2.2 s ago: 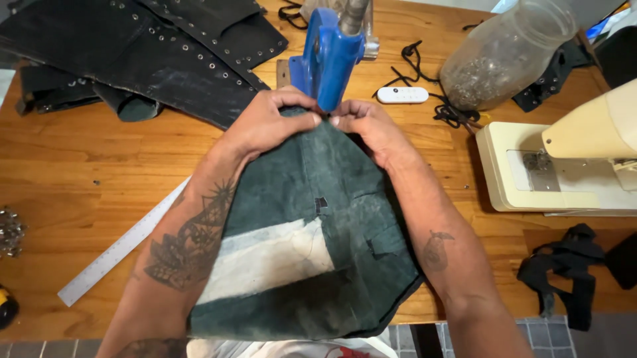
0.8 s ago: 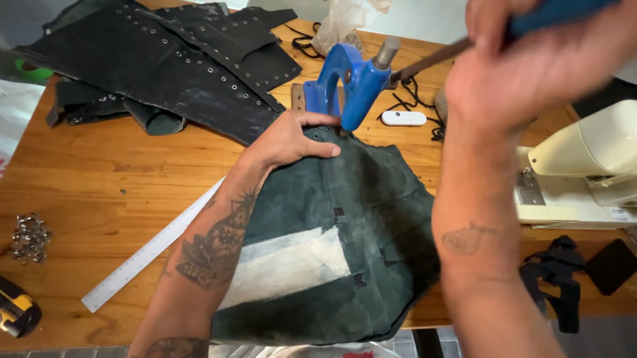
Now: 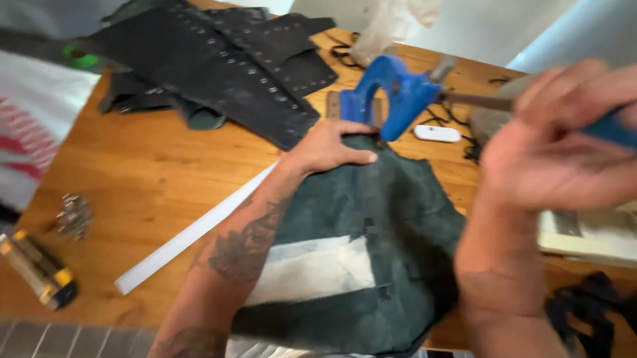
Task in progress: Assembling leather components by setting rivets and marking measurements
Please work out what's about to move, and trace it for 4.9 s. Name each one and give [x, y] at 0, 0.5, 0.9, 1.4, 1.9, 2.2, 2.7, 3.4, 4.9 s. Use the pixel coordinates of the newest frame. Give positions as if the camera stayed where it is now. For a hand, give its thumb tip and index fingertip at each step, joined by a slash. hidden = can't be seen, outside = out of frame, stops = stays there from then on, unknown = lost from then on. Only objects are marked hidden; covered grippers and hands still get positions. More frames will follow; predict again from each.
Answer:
green and black leather piece with white patch: [348, 249] [346, 247] [347, 242] [366, 271] [368, 272] [366, 280] [354, 291] [359, 299] [355, 285]
blue hand press lever: [523, 107] hidden hidden hidden hidden hidden [437, 47] [437, 47] hidden
purple thread snips: hidden hidden hidden hidden hidden [431, 227] [433, 235] [437, 246] [394, 257]
left hand: [375, 156]/[377, 131] [374, 155]/[374, 127] [368, 161]/[362, 137] [374, 244]/[361, 246] [376, 261]/[363, 257] [369, 311]/[362, 303] [356, 291]/[351, 285] [351, 322]/[350, 309] [351, 273]/[345, 271]

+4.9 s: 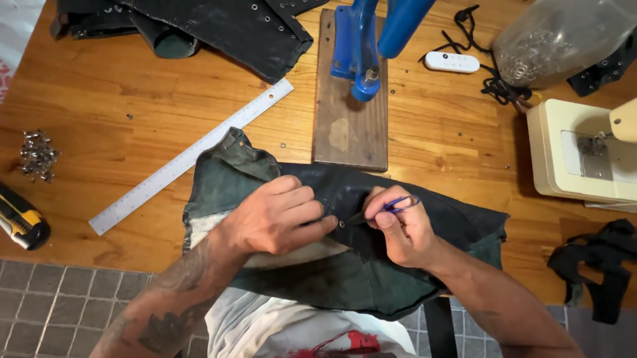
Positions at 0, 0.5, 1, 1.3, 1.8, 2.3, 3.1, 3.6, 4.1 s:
green and black leather piece with white patch: [338, 239] [339, 239] [343, 240] [341, 230] [345, 229] [343, 223] [355, 190] [352, 191] [348, 195]
purple thread snips: [386, 209] [377, 208] [416, 185] [455, 209] [402, 177] [440, 125] [431, 58] hidden hidden
left hand: [331, 225]/[327, 223] [336, 235]/[328, 223] [349, 203]/[345, 196] [365, 151]/[349, 168] [366, 140]/[358, 152] [364, 137]/[362, 137] [370, 70]/[364, 70] [365, 71]/[360, 69] [368, 66]/[364, 67]
right hand: [379, 212]/[364, 214] [366, 211]/[356, 216] [427, 165]/[410, 180] [471, 189]/[435, 167] [373, 157]/[373, 153] [401, 112]/[402, 99] [394, 71]/[398, 66] outside unknown

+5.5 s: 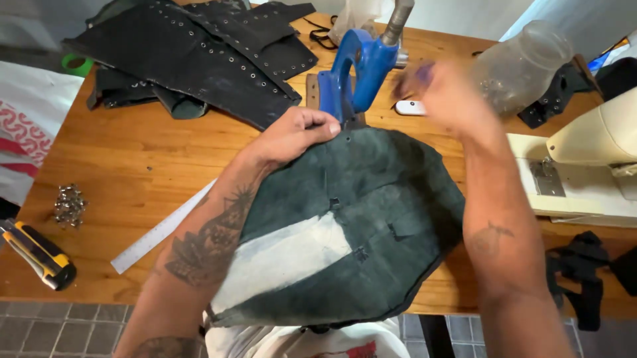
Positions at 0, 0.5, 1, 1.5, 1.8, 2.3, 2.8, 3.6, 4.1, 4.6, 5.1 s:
green and black leather piece with white patch: [336, 227] [339, 240] [335, 249] [327, 257] [322, 254] [325, 255] [330, 250] [344, 247] [343, 247] [348, 247] [341, 256]
purple thread snips: [423, 75] [397, 204] [388, 227] [381, 248] [376, 260] hidden hidden hidden hidden hidden [410, 191]
left hand: [337, 129]/[343, 131] [333, 190]/[344, 187] [323, 260]/[329, 250] [103, 239]/[103, 231] [79, 237]/[64, 226] [83, 225]/[70, 215] [300, 131]/[295, 124] [358, 127]/[353, 117] [352, 138]/[345, 124] [351, 240]/[357, 232] [352, 201]/[354, 196]
right hand: [408, 83]/[407, 84] [388, 190]/[387, 173] [378, 240]/[365, 234] [376, 243]/[366, 237] [366, 239]/[364, 237] [372, 243]/[367, 238] [376, 244]/[370, 239] [380, 241]/[376, 238] [381, 238]/[377, 235] [383, 241]/[382, 240] [377, 193]/[380, 189]

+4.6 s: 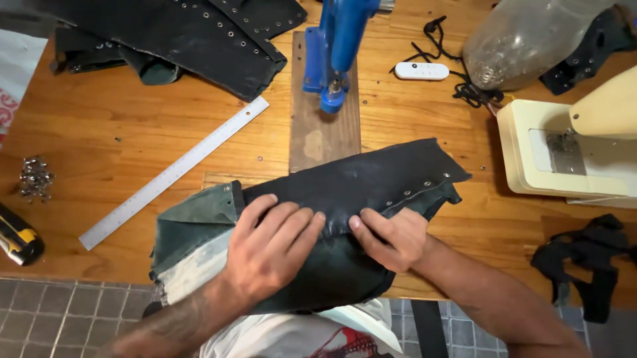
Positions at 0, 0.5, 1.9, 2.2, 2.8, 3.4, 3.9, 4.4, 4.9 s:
green and black leather piece with white patch: [314, 229] [307, 238] [315, 203] [315, 203] [317, 202] [314, 197] stops
purple thread snips: hidden [388, 167] [403, 89] [426, 97] [402, 97] [390, 74] [392, 73] [391, 100] [378, 107]
left hand: [311, 223]/[322, 213] [321, 177]/[325, 172] [331, 127]/[335, 113] [323, 146]/[333, 112] [323, 126]/[338, 100] [327, 91]/[333, 79] [325, 103]/[332, 94] [327, 105]/[334, 104] [326, 103]/[334, 103]
right hand: [357, 223]/[356, 222] [350, 169]/[354, 165] [361, 97]/[359, 88] [378, 102]/[373, 94] [362, 95]/[364, 70] [353, 77]/[355, 76] [357, 74]/[357, 72] [369, 103]/[372, 92] [349, 116]/[353, 93]

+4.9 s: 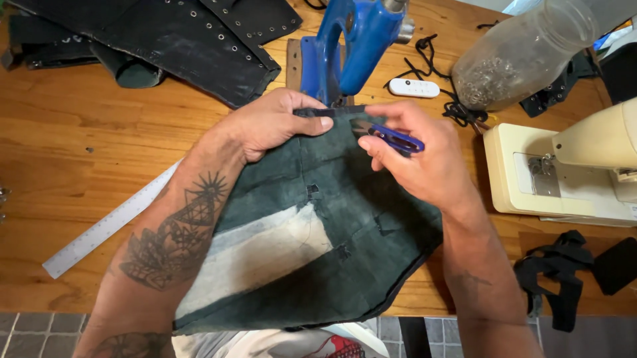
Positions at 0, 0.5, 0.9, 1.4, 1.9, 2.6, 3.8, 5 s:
purple thread snips: [390, 136] [394, 143] [387, 143] [386, 142] [380, 147] [378, 145] [390, 98] [382, 97]
left hand: [331, 125]/[338, 123] [333, 131]/[337, 121] [332, 130]/[337, 119] [331, 130]/[336, 115] [334, 127]/[337, 111] [334, 129]/[342, 117] [329, 117]/[330, 114] [330, 108]/[329, 96]
right hand: [360, 144]/[365, 121] [361, 137]/[371, 120] [354, 139]/[364, 126] [355, 137]/[362, 126] [350, 139]/[353, 137] [342, 129]/[349, 133] [348, 105]/[361, 109] [343, 109]/[351, 96]

